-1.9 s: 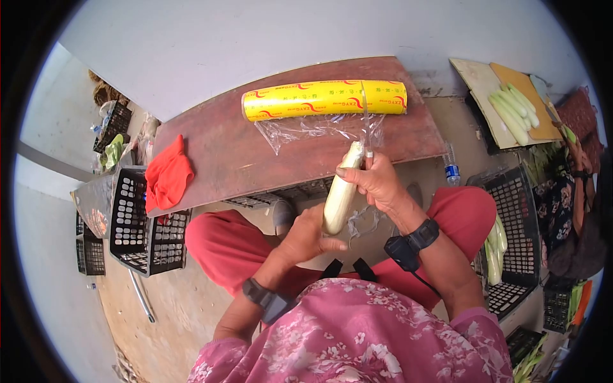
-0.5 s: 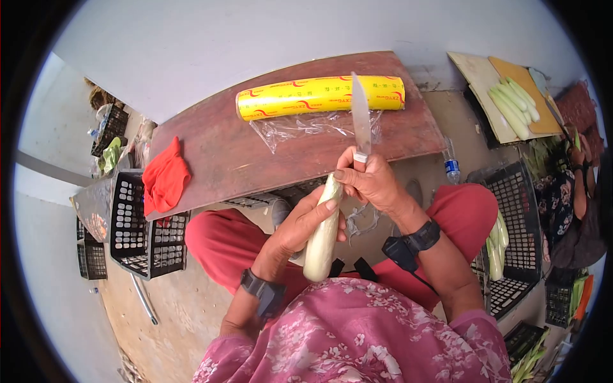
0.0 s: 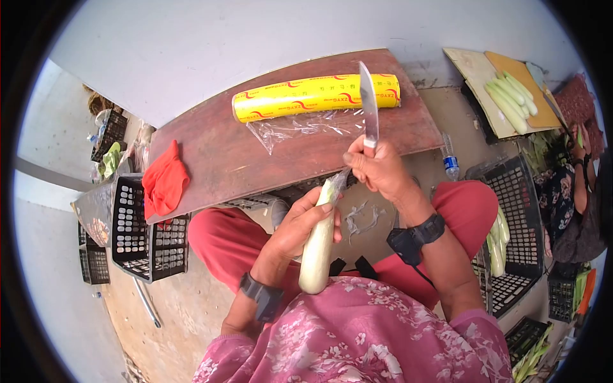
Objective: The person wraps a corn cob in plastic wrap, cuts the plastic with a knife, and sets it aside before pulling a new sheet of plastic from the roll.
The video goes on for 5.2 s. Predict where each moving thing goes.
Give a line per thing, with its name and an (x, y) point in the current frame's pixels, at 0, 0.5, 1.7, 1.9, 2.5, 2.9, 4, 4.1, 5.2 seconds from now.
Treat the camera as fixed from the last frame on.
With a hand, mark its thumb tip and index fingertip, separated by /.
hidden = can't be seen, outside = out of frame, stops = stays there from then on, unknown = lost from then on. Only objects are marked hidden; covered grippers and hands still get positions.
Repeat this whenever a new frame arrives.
pale corn cob in plastic wrap: (321, 236) (314, 240) (320, 245) (319, 245) (325, 241) (325, 226) (339, 172) (345, 167) (386, 146)
knife with orange handle: (371, 131) (352, 145) (346, 154) (354, 147) (346, 152) (378, 140) (380, 140) (383, 140) (430, 120)
left hand: (330, 205)/(339, 197) (321, 207)/(333, 203) (328, 205)/(341, 210) (328, 203)/(338, 207) (333, 231)/(344, 224) (329, 238)/(342, 226) (337, 213)/(311, 188) (340, 213)/(315, 186) (351, 217)/(343, 218)
right hand: (346, 154)/(351, 160) (330, 176)/(331, 179) (331, 195)/(334, 189) (335, 179)/(338, 178) (334, 181)/(338, 185) (356, 146)/(352, 158) (364, 146)/(357, 155) (363, 148)/(356, 150) (414, 140)/(391, 105)

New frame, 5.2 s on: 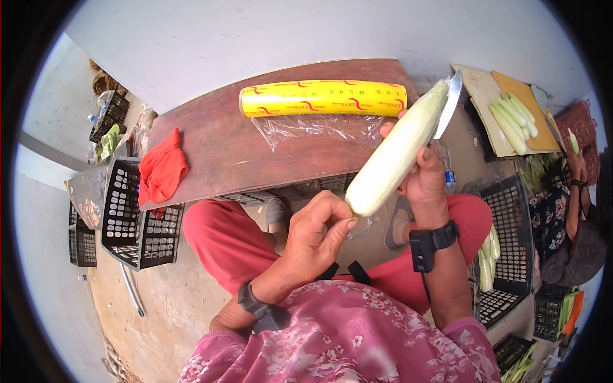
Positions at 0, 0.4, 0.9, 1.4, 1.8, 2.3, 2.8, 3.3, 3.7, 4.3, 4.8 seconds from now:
pale corn cob in plastic wrap: (396, 153) (398, 154) (390, 152) (378, 153) (348, 154) (339, 160) (331, 184) (336, 190) (339, 195) (332, 219) (332, 221)
knife with orange handle: (439, 132) (439, 130) (432, 127) (413, 134) (385, 140) (376, 139) (366, 153) (393, 139) (392, 138) (387, 143) (389, 142)
left hand: (354, 219)/(347, 220) (333, 193)/(350, 207) (356, 217)/(352, 218) (331, 196)/(335, 189) (355, 207)/(340, 174) (343, 209)/(321, 168) (341, 208)/(331, 180) (340, 216)/(321, 190) (343, 226)/(326, 203) (341, 235)/(341, 210) (343, 236)/(342, 211)
right hand: (423, 150)/(402, 114) (432, 140)/(406, 111) (428, 139)/(397, 111) (402, 150)/(375, 127) (358, 161)/(350, 142) (352, 153)/(346, 149) (339, 173)/(338, 169) (362, 153)/(361, 155) (366, 145)/(365, 153) (363, 157)/(353, 157) (376, 139)/(360, 147)

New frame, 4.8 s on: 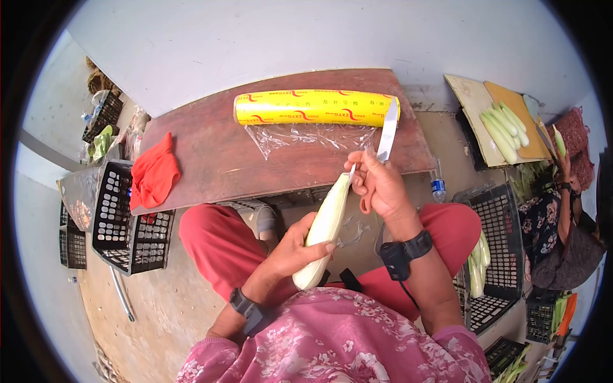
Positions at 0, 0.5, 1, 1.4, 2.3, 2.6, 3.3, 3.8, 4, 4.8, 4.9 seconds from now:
knife with orange handle: (382, 154) (377, 157) (374, 163) (380, 158) (372, 159) (375, 158) (380, 157) (372, 161) stops
left hand: (336, 246)/(334, 221) (335, 246)/(336, 220) (324, 248)/(345, 233) (341, 245)/(335, 220) (340, 242)/(326, 214) (341, 233)/(334, 214) (342, 225)/(342, 216) (346, 231)/(340, 219) (345, 232)/(336, 217) (317, 208)/(352, 229) (315, 208)/(353, 231)
right hand: (369, 151)/(354, 159) (355, 166)/(350, 169) (363, 166)/(345, 174) (356, 163)/(352, 171) (351, 164)/(349, 171) (353, 160)/(353, 167) (361, 156)/(350, 162) (346, 169)/(351, 176) (348, 171)/(356, 178) (355, 171)/(349, 174) (354, 172)/(344, 175)

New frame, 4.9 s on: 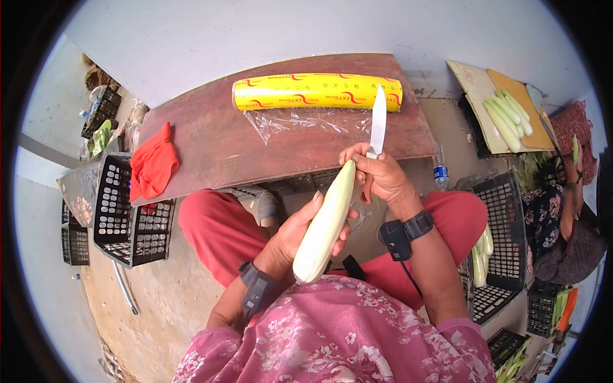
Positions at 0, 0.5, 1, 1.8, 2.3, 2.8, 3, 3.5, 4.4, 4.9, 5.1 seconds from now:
pale corn cob in plastic wrap: (326, 223) (293, 183) (279, 182) (288, 173) (283, 173) (285, 169) (290, 167) (308, 182) (402, 153) (520, 189) (519, 212)
knife with orange handle: (375, 145) (354, 161) (331, 177) (341, 170) (354, 176) (349, 192) (340, 194) (368, 192) (446, 185) (483, 187) (492, 188)
left hand: (315, 191)/(355, 216) (268, 161)/(297, 164) (249, 158)/(277, 160) (252, 153)/(274, 151) (233, 131)/(253, 138) (240, 130)/(253, 141) (244, 132)/(258, 145) (240, 113)/(258, 128) (312, 135)/(342, 129) (419, 196)/(419, 192) (379, 178)/(382, 182)
right hand: (355, 154)/(346, 157) (336, 168)/(338, 183) (314, 198)/(322, 204) (326, 184)/(319, 178) (342, 190)/(326, 181) (332, 198)/(331, 169) (330, 204)/(337, 163) (359, 206)/(337, 206) (417, 172)/(416, 159) (529, 190)/(518, 182) (514, 217)/(518, 211)

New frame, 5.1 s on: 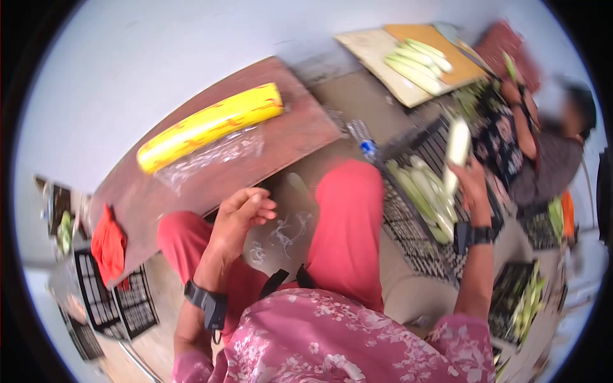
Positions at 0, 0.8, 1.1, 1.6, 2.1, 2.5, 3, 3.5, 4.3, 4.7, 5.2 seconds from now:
knife with orange handle: (407, 148) (442, 134) (341, 93) (286, 114) (279, 115) stops
yellow roll of plastic wrap: (209, 124) (209, 124) (209, 124) (209, 124) (208, 126) (209, 131) (212, 142) (189, 114) (191, 117) (192, 127) (178, 127)
left hand: (260, 195)/(270, 195) (206, 186)/(204, 186) (178, 181)/(176, 186) (175, 186)/(171, 189) (170, 192)/(170, 193) (170, 201)/(171, 198) (166, 203)/(168, 192) (120, 172)/(120, 165) (92, 138)/(90, 134) (74, 139)/(71, 137) (56, 151)/(55, 150)
right hand: (452, 163)/(456, 154) (435, 142)/(435, 134) (349, 103)/(347, 100) (300, 118)/(301, 114) (260, 158)/(261, 152) (287, 157)/(286, 153) (286, 150)/(287, 147) (270, 57)/(270, 61) (246, 4)/(241, 11) outside outside

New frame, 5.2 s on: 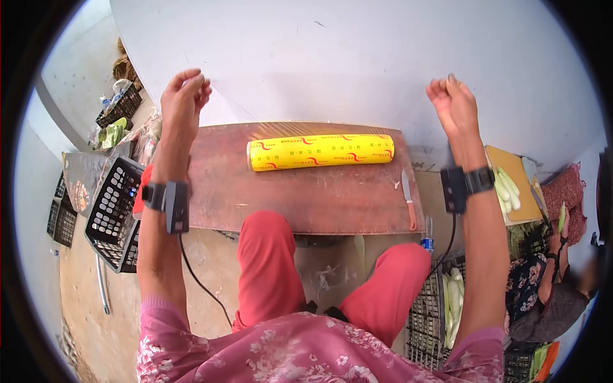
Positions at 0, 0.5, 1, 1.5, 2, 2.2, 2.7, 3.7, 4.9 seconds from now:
yellow roll of plastic wrap: (321, 151) (324, 159) (327, 185) (330, 184) (329, 170) (329, 170) (329, 162) (334, 166) (333, 160)
left hand: (202, 76)/(199, 73) (244, 251)/(253, 247) (262, 290)/(265, 283) (252, 211)/(263, 209) (261, 200)/(257, 184) (272, 187)/(267, 170) (286, 164)/(279, 155) (282, 154)/(280, 157) (228, 95)/(231, 100)
right hand: (449, 77)/(446, 81) (395, 225)/(394, 220) (384, 259)/(380, 247) (386, 214)/(382, 214) (378, 197)/(382, 193) (375, 195)/(379, 196) (381, 205)/(381, 198) (393, 202)/(393, 193) (435, 134)/(434, 135)

